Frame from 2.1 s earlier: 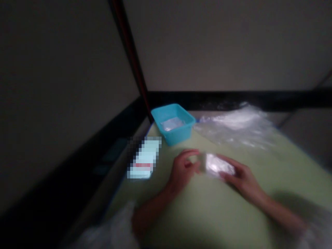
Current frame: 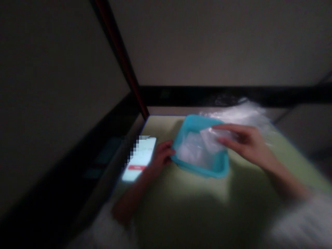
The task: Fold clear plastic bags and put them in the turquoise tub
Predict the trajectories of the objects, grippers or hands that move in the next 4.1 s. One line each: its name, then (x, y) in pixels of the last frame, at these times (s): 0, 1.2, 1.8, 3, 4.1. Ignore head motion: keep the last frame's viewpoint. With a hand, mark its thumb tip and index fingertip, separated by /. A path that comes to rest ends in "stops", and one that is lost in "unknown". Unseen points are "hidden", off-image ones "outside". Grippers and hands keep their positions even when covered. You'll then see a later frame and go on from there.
turquoise plastic tub: (200, 147) (206, 163) stops
folded clear plastic bag: (215, 139) (222, 136) (214, 142) (206, 148) (203, 149)
left hand: (175, 153)/(175, 149) (200, 183)/(186, 164) (210, 208)/(198, 167) (193, 171)/(189, 179) (193, 144)/(196, 126)
right hand: (218, 138)/(212, 130) (226, 135)/(219, 126) (218, 139)/(209, 133) (214, 143)/(200, 131) (210, 149)/(199, 123)

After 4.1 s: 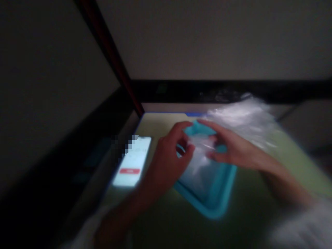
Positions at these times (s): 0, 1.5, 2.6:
folded clear plastic bag: (200, 152) (194, 166) (194, 169)
left hand: (190, 147)/(193, 126) (175, 148)/(174, 131) (176, 150)/(177, 134)
right hand: (208, 152)/(197, 122) (200, 163)/(193, 159) (213, 172)/(205, 186)

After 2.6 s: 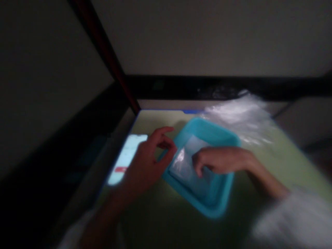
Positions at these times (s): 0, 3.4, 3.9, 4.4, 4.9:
folded clear plastic bag: (191, 166) (193, 163) (193, 163) (194, 164) (168, 121)
right hand: (210, 169)/(202, 183) (202, 154)/(196, 159) (202, 153)/(196, 158) (205, 153)/(197, 156) (210, 136)/(203, 139)

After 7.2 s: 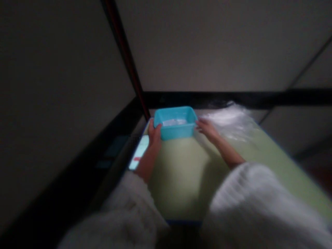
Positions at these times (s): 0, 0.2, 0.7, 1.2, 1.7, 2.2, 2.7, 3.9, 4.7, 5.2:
clear plastic bag: hidden hidden (220, 132) (217, 134) (211, 146) (205, 144) (204, 150) (207, 160) (198, 168) (197, 168)
right hand: (195, 121)/(194, 123) (197, 126)/(196, 126) (211, 164)/(213, 171) (208, 162)/(203, 150) (206, 173)/(197, 167) (214, 155)/(209, 155) (219, 153)/(217, 155) unknown

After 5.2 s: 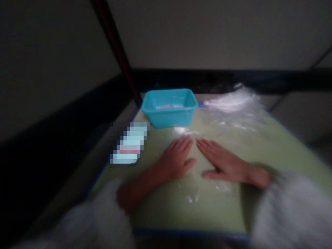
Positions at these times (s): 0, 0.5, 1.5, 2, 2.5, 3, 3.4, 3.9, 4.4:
left hand: (195, 161)/(193, 142) (193, 159)/(191, 141) (192, 146)/(190, 135) (189, 147)/(185, 135) (187, 144)/(183, 133) (196, 157)/(189, 142) (184, 142)/(177, 132) (202, 160)/(199, 144) (208, 161)/(206, 144)
right hand: (205, 179)/(198, 145) (216, 178)/(211, 141) (211, 174)/(209, 140) (208, 176)/(208, 138) (199, 202)/(197, 150) (200, 204)/(198, 152) (201, 204)/(200, 154) (211, 162)/(208, 137) (213, 166)/(213, 140)

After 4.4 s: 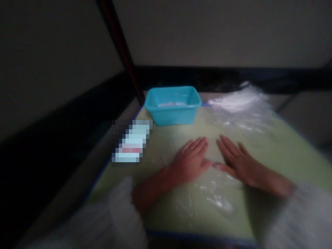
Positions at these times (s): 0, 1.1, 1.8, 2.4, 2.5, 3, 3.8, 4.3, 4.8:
clear plastic bag: (203, 171) (203, 171) (203, 171) (203, 171) (203, 171) (203, 171) (205, 163) (206, 159) (205, 158)
left hand: (211, 162)/(209, 144) (196, 165)/(205, 156) (212, 177)/(214, 156) (198, 158)/(197, 142) (197, 158)/(197, 142) (194, 163)/(198, 151) (191, 166)/(188, 175) (190, 176)/(199, 160) (187, 169)/(198, 157)
right hand: (215, 167)/(216, 140) (215, 162)/(210, 149) (212, 149)/(208, 137) (212, 204)/(203, 155) (213, 206)/(203, 155) (219, 209)/(202, 165) (230, 195)/(227, 201) (219, 159)/(217, 154) (220, 157)/(217, 150)

